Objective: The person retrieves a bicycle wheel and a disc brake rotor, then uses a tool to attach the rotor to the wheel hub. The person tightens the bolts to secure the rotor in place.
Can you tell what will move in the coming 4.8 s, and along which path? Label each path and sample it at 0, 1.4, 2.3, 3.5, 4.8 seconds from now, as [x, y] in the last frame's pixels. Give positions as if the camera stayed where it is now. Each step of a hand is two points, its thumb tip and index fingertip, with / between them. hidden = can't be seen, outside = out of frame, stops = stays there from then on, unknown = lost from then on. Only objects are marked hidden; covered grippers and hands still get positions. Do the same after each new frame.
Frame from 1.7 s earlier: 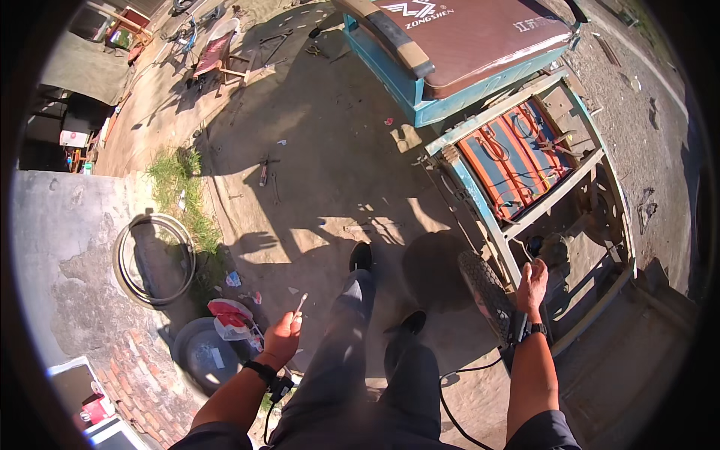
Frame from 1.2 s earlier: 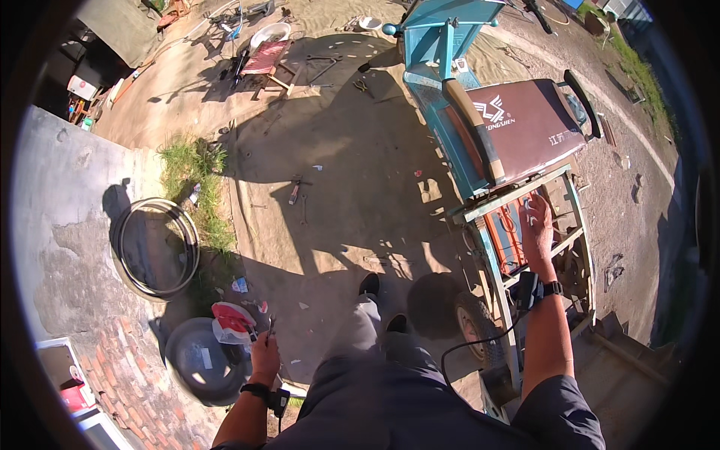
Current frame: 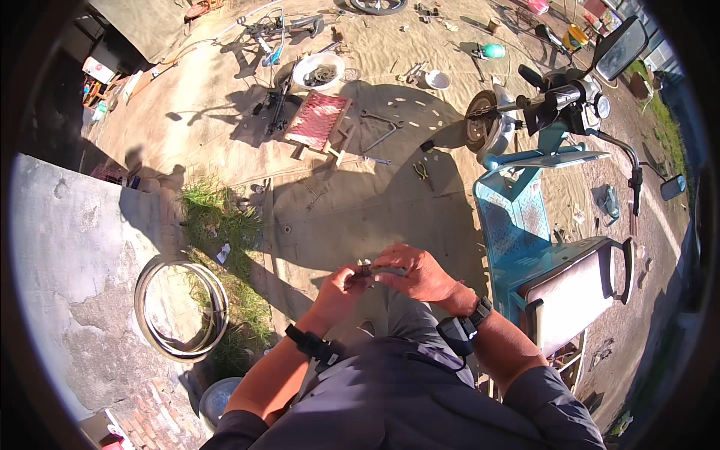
wooden folding stool with red woven seat: [317, 121] [316, 132] [314, 92] [366, 16] [409, 6]
small open-end wrench: [362, 272] [374, 133] [411, 57] outside outside
left hand: [367, 282]/[368, 273] [288, 142]/[278, 139] [292, 103]/[282, 107] [380, 30]/[378, 37] [430, 22]/[433, 27]
right hand: [381, 279]/[376, 265] [372, 130]/[371, 134] [413, 53]/[407, 58] outside outside

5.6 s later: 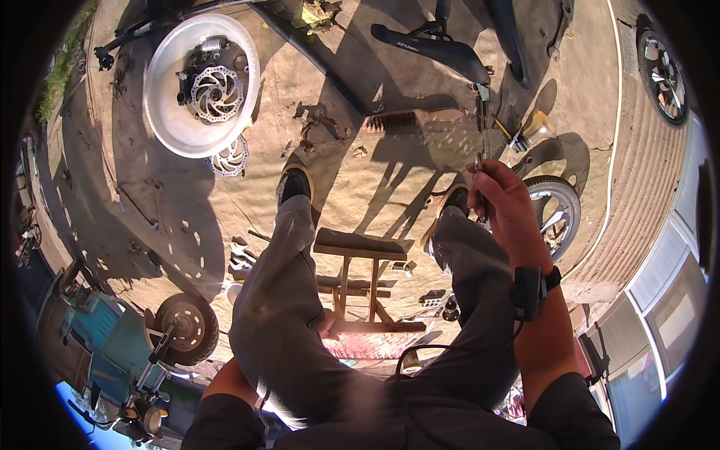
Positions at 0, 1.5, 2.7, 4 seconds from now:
wooden folding stool with red woven seat: [366, 309] [366, 258] stops
small open-end wrench: [480, 186] [439, 292] [318, 178] [331, 277]
black three-spoke bicycle wheel: [546, 219] [546, 219] [522, 222] [656, 265]
left hand: [302, 323]/[299, 318] [418, 323]/[413, 307] [312, 206]/[315, 211] [335, 303]/[349, 270]
right hand: [477, 175]/[468, 168] [602, 280]/[611, 256] [489, 192]/[501, 195] unknown

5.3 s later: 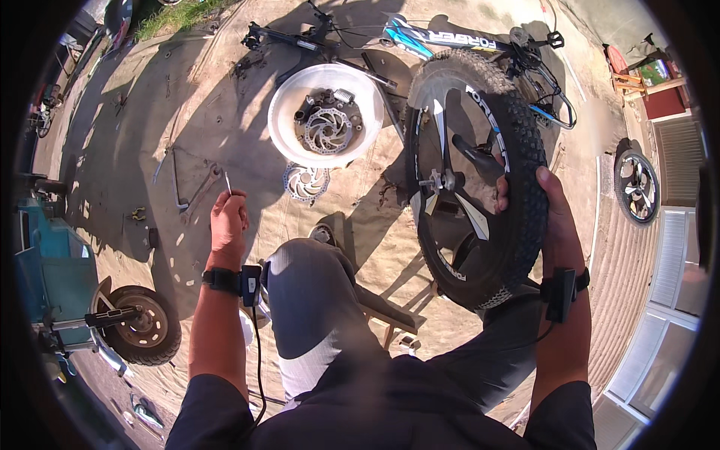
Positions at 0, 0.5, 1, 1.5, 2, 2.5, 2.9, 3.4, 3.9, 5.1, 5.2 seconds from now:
small open-end wrench: [228, 186] [268, 190] [270, 194] [269, 194] [279, 193] [252, 211] [212, 185] hidden hidden hidden hidden
black three-spoke bicycle wheel: [472, 182] [470, 151] [473, 148] [477, 151] [476, 148] [469, 146] [451, 145] [437, 196] [452, 209] [457, 205] [456, 200]
silver disc brake rotor: [306, 180] [306, 180] [306, 180] [309, 182] [311, 181] [285, 184] [229, 154] [95, 365] [113, 442] [130, 398] [133, 388]
left hand: [241, 198]/[244, 195] [277, 196]/[278, 195] [278, 195]/[279, 200] [285, 191]/[285, 196] [293, 193]/[293, 197] [264, 211]/[263, 213] [221, 181]/[226, 184] [153, 263]/[152, 262] [149, 384]/[180, 352] [219, 280]/[235, 280] [228, 271]/[244, 269]
right hand: [542, 163]/[501, 158] [566, 132]/[555, 128] [567, 122]/[563, 116] [570, 119]/[567, 117] [567, 115]/[563, 115] [563, 115]/[559, 109] [512, 106]/[518, 98] [478, 119]/[485, 111] [490, 128]/[500, 120] [485, 126]/[494, 115] [488, 124]/[499, 112]

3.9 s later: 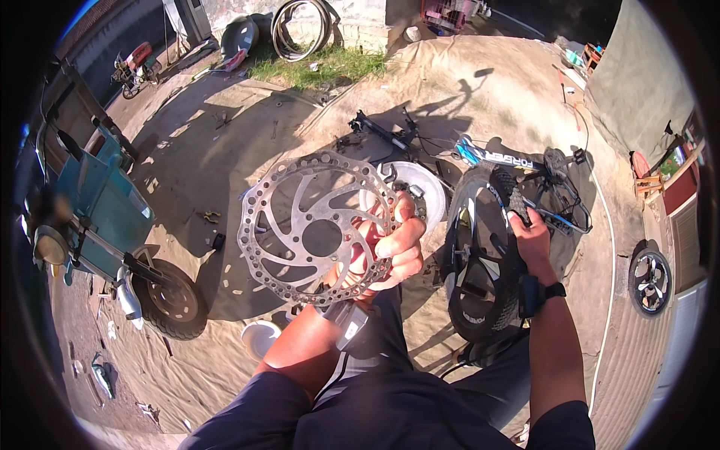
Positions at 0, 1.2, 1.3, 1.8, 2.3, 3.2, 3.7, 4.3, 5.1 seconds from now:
small open-end wrench: hidden hidden hidden hidden [396, 193] [394, 192] [379, 195] [379, 196] [415, 233]
black three-spoke bicycle wheel: [486, 253] [487, 251] [487, 250] [494, 252] [501, 256] [499, 256] [507, 254] [509, 256] [515, 257]
silver disc brake rotor: [321, 234] [364, 220] [365, 220] [408, 209] [464, 202] [460, 203] [452, 206] [443, 198] [469, 244]
left hand: [373, 224]/[401, 215] [411, 209]/[426, 205] [413, 209]/[427, 205] [423, 204]/[438, 200] [409, 196]/[416, 199] [405, 196]/[412, 202] [390, 198]/[395, 208] [390, 200]/[395, 212] [422, 239]/[426, 250]
right hand: [513, 214]/[520, 211] [510, 211]/[517, 208] [512, 211]/[520, 207] [521, 214]/[535, 211] [523, 222]/[536, 211] [525, 217]/[534, 214] [514, 215]/[520, 217] [508, 225]/[518, 221] [552, 248]/[569, 234]

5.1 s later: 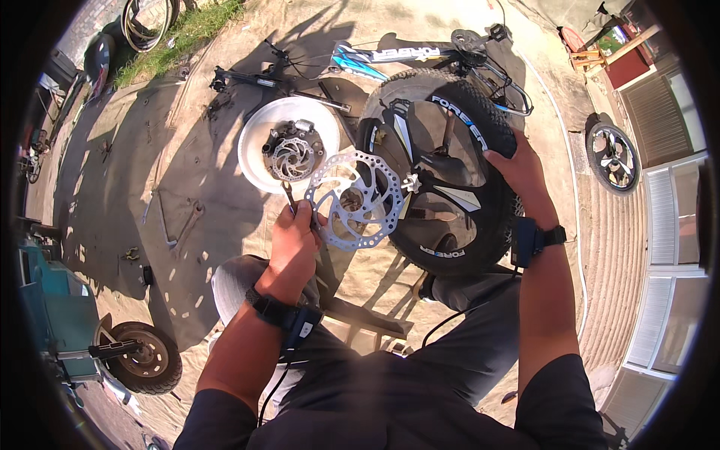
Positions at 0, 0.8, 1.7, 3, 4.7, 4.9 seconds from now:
small open-end wrench: [290, 198] [306, 201] [333, 207] [298, 207] [350, 198] [365, 193]
black three-spoke bicycle wheel: [441, 174] [441, 176] [433, 179] [434, 182] [400, 183] [401, 181]
silver disc brake rotor: [352, 199] [360, 208] [379, 203] [339, 190] [388, 203] [401, 200]
left hand: [302, 201]/[313, 212] [316, 203]/[324, 213] [342, 207]/[350, 212] [307, 204]/[316, 210] [359, 198]/[363, 203] [375, 192]/[377, 197]
right hand: [489, 152]/[509, 128] [486, 154]/[503, 130] [499, 159]/[507, 136] [506, 165]/[513, 146] [459, 136]/[467, 127] [446, 163]/[456, 154]

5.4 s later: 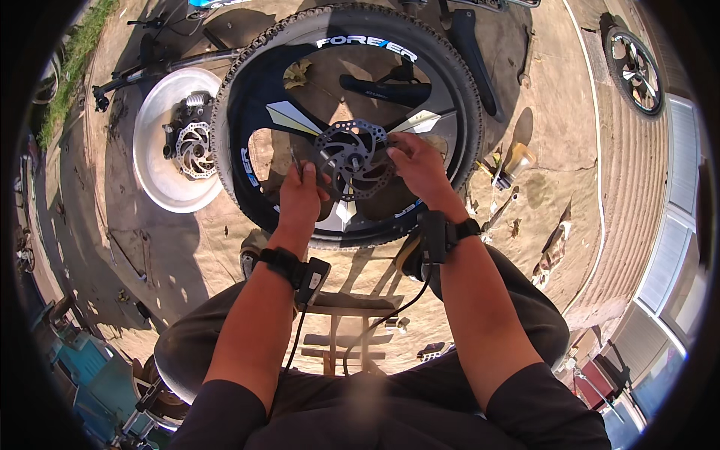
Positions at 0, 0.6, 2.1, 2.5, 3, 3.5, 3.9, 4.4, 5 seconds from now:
small open-end wrench: [296, 162] [299, 161] [300, 163] [300, 164] [301, 165] [301, 165] [288, 172] [277, 156] [118, 308]
silver disc brake rotor: [353, 160] [355, 159] [356, 155] [355, 156] [354, 156] [358, 154] [372, 151] stops
left hand: [310, 163]/[317, 166] [311, 161]/[317, 162] [312, 163]/[319, 166] [313, 167]/[319, 167] [313, 167]/[320, 168] [312, 167]/[316, 162] [296, 169]/[302, 163] [273, 179]/[274, 184] [131, 335]/[140, 332]
right hand: [390, 151]/[390, 139] [390, 149]/[389, 139] [387, 142]/[387, 132] [385, 139]/[386, 127] [385, 139]/[386, 126] [386, 140]/[390, 128] [412, 120]/[419, 108] [268, 157]/[267, 133] [209, 255]/[210, 241]

